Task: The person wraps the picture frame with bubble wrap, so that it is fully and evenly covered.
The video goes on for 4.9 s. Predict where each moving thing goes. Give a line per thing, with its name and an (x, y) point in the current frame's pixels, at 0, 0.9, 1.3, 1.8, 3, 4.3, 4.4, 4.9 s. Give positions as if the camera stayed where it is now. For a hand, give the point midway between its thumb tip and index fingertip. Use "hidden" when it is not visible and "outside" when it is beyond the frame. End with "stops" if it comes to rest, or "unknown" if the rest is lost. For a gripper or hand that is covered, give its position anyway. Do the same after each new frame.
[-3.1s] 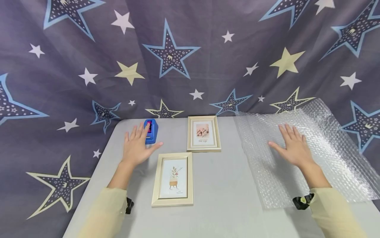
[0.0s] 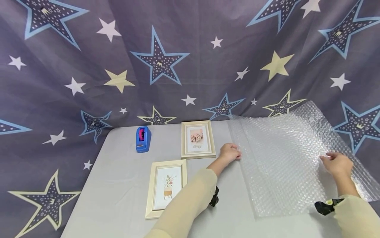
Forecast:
clear bubble wrap sheet: (280, 164) (274, 160) (270, 162) (270, 165) (268, 165) stops
left hand: (236, 151) (228, 162) (226, 169) (227, 171) (222, 169) (185, 153) (180, 153) (156, 157)
right hand: (320, 155) (314, 148) (305, 144) (301, 145) (298, 144) (261, 141) (255, 142) (224, 152)

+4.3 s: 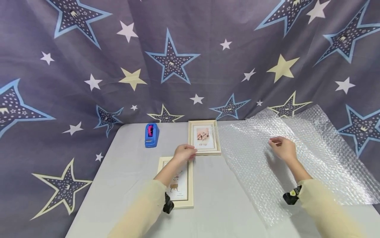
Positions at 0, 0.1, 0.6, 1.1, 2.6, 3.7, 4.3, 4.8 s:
cream picture frame with potted plant drawing: (175, 182) (175, 182) (175, 182) (175, 182) (173, 179) (192, 161) (215, 155) (234, 152)
left hand: (192, 149) (187, 149) (164, 151) (154, 162) (155, 164) (171, 147) (194, 146) (214, 143)
right hand: (266, 140) (259, 141) (229, 150) (206, 163) (189, 173) (206, 158) (230, 153) (249, 151)

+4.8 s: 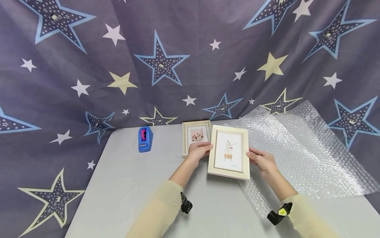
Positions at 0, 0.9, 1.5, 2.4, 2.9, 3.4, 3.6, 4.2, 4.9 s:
cream picture frame with potted plant drawing: (229, 152) (260, 151) (263, 153) stops
left hand: (209, 144) (238, 146) (243, 152) (242, 154) stops
right hand: (243, 150) (271, 149) (277, 153) stops

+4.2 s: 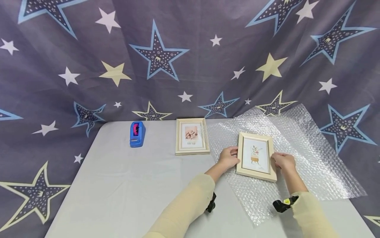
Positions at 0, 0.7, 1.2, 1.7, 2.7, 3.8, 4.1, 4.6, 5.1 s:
left hand: (235, 154) (234, 154) (231, 161) (230, 181) (233, 170) (234, 163) (234, 163) (238, 158) (242, 169)

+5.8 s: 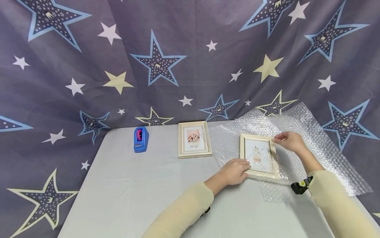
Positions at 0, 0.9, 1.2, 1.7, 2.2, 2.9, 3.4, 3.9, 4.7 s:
right hand: (270, 139) (266, 121) (265, 124) (265, 125) (254, 125) (244, 127) (256, 133) (255, 159) (253, 165)

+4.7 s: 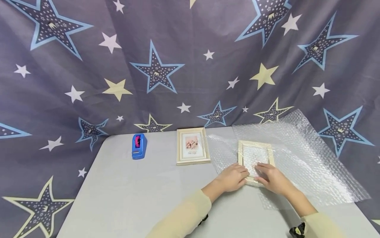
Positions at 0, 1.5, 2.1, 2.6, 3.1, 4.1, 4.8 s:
left hand: (244, 176) (203, 142) (212, 141) (212, 140) (231, 135) (253, 154) (250, 155)

